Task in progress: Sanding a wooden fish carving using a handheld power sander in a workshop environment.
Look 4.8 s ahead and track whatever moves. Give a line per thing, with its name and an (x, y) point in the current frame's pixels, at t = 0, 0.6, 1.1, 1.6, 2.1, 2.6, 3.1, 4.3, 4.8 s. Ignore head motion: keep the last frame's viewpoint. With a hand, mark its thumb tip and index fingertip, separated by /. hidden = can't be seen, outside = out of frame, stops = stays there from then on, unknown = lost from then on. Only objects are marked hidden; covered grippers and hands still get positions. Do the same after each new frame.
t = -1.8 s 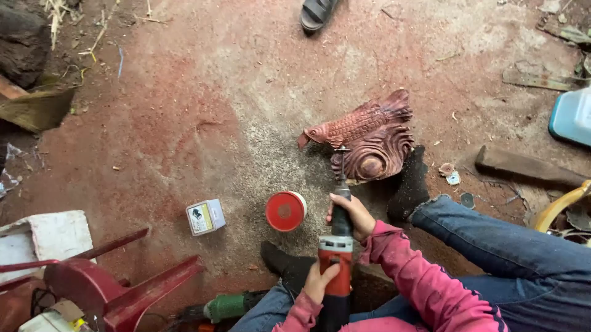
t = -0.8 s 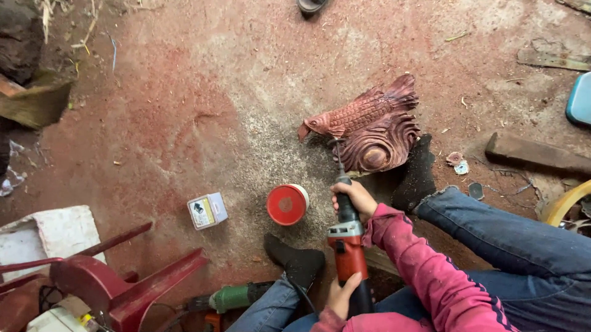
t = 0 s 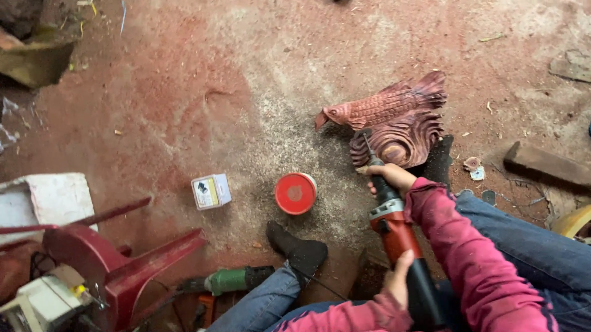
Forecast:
red and black handheld power sander: (393, 227) (399, 226) (387, 229) (396, 230) (393, 226) (365, 227) (366, 226) (374, 221) (365, 224)
left hand: (407, 252)/(417, 269) (416, 252)/(411, 252) (398, 260)/(400, 262) (409, 262)/(405, 256) (400, 257)/(398, 253) (366, 256)/(363, 251) (371, 255)/(368, 250) (378, 251)/(374, 247) (371, 252)/(368, 246)
right hand: (364, 173)/(367, 176) (368, 173)/(371, 177) (367, 173)/(371, 178) (376, 173)/(379, 177) (390, 166)/(389, 169) (370, 171)/(370, 177) (364, 170)/(366, 172) (377, 164)/(378, 169) (363, 168)/(364, 170)

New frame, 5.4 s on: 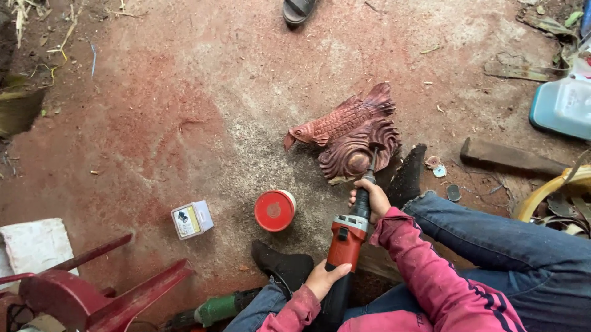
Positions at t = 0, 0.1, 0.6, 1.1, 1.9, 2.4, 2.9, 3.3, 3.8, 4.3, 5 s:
red and black handheld power sander: (347, 238) (348, 240) (348, 237) (348, 236) (345, 253) (338, 246) (344, 245) (342, 248) (343, 247) (338, 262) (337, 253)
left hand: (347, 264)/(344, 258) (348, 268)/(347, 264) (349, 266)/(346, 262) (348, 264)/(345, 259) (347, 283)/(343, 281) (342, 275)/(339, 272) (347, 275)/(344, 271) (347, 278)/(341, 274) (347, 276)/(346, 273) (342, 292)/(338, 286) (351, 281)/(346, 274)
right hand: (354, 182)/(355, 189) (357, 185)/(357, 191) (351, 183)/(351, 191) (354, 182)/(354, 187) (348, 198)/(349, 205) (335, 191)/(337, 196) (345, 190)/(346, 194) (342, 192)/(343, 197) (338, 192)/(341, 197) (336, 206)/(339, 212) (321, 194)/(321, 205)

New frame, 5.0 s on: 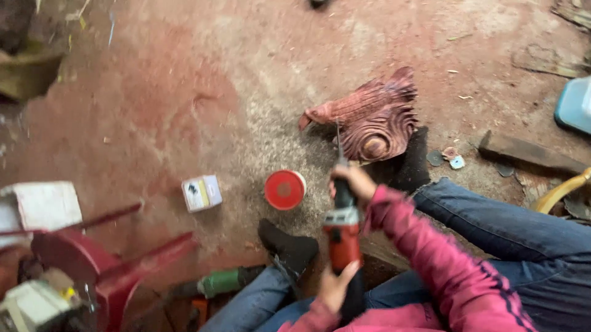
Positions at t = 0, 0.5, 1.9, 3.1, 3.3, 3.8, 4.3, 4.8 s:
red and black handheld power sander: (343, 234) (409, 224) (419, 233) (419, 244) (416, 234) (420, 228) (415, 225) (408, 224)
left hand: (355, 263)/(350, 257) (455, 258)/(452, 255) (478, 276)/(480, 273) (482, 284)/(488, 281) (476, 277)/(482, 272) (478, 277)/(478, 274) (471, 272)/(470, 269) (463, 269)/(466, 265)
right hand: (331, 175)/(330, 186) (364, 176)/(371, 182) (370, 196)/(379, 206) (366, 212)/(374, 220) (364, 199)/(371, 205) (374, 190)/(380, 196) (368, 186)/(375, 196) (361, 187)/(368, 194)

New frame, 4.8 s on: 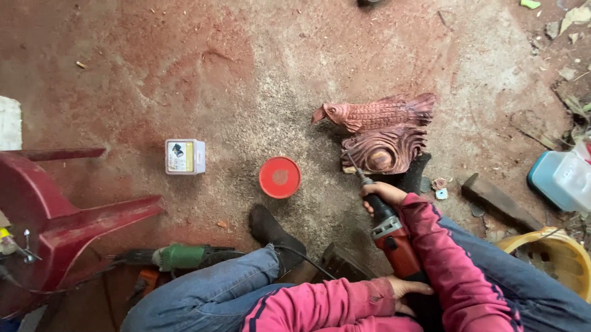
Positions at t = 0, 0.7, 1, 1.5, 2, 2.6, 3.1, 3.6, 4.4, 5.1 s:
red and black handheld power sander: (393, 241) (391, 250) (398, 242) (359, 218) (356, 222) (351, 216) (305, 189) (300, 186) (332, 182) (331, 198)
left hand: (432, 292)/(433, 288) (431, 298)/(433, 296) (434, 295)/(430, 290) (367, 259)/(360, 251) (366, 260)/(359, 254) (356, 253)/(351, 249) (297, 221)/(286, 203) (288, 221)/(273, 208) (326, 216)/(308, 201) (321, 235)/(304, 222)
right hand: (360, 195)/(365, 204) (355, 206)/(361, 216) (367, 193)/(371, 203) (356, 160)/(355, 163) (353, 166)/(352, 173) (351, 163)/(348, 168) (341, 144)/(335, 150) (332, 144)/(327, 151) (362, 140)/(356, 147) (361, 156)/(355, 162)

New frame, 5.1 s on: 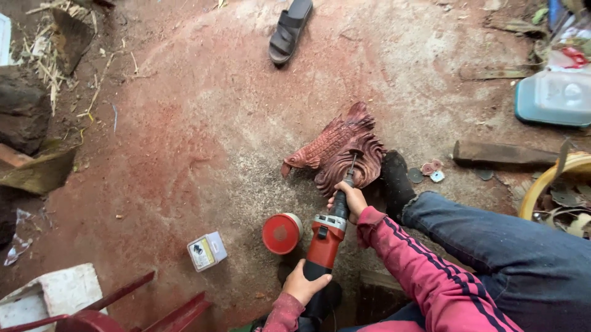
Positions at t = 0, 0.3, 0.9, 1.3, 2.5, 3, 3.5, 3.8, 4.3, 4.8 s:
red and black handheld power sander: (326, 237) (323, 240) (326, 240) (332, 245) (319, 242) (323, 246) (303, 242) (290, 224) (296, 225) (313, 239)
left hand: (329, 277)/(315, 270) (321, 279)/(307, 268) (330, 280)/(315, 273) (336, 288)/(319, 279) (316, 281)/(304, 271) (324, 285)/(309, 276) (296, 283)/(287, 258) (280, 257)/(268, 236) (284, 257)/(277, 237) (310, 278)/(298, 263)
right hand: (335, 187)/(334, 195) (337, 190)/(337, 197) (332, 188)/(333, 195) (341, 195)/(343, 201) (334, 194)/(333, 200) (334, 194)/(334, 201) (329, 196)/(329, 201) (322, 179)/(324, 189) (329, 183)/(330, 188) (330, 193)/(333, 196)

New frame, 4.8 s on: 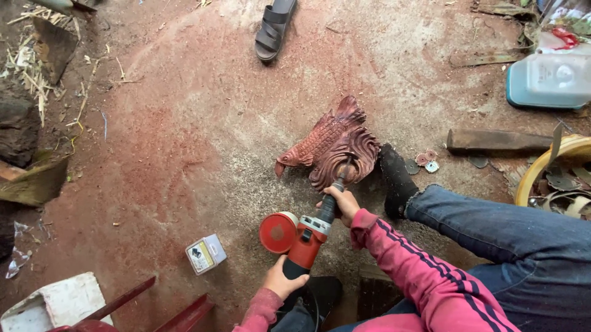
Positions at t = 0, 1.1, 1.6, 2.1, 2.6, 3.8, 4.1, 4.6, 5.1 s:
red and black handheld power sander: (308, 238) (343, 254) (348, 263) (342, 271) (341, 261) (336, 231) (338, 234) (342, 222) (346, 225)
left hand: (307, 277)/(295, 262) (358, 296)/(342, 292) (361, 309)/(343, 304) (358, 316)/(341, 309) (361, 308)/(339, 298) (349, 274)/(329, 265) (350, 276)/(331, 268) (355, 263)/(334, 252) (362, 266)/(342, 259)
right hand: (323, 190)/(327, 193) (333, 199)/(335, 203) (341, 207)/(343, 211) (330, 217)/(333, 222) (332, 207)/(335, 208) (332, 179)/(334, 181) (334, 181)/(333, 185) (339, 166)/(338, 170) (336, 172)/(340, 174)

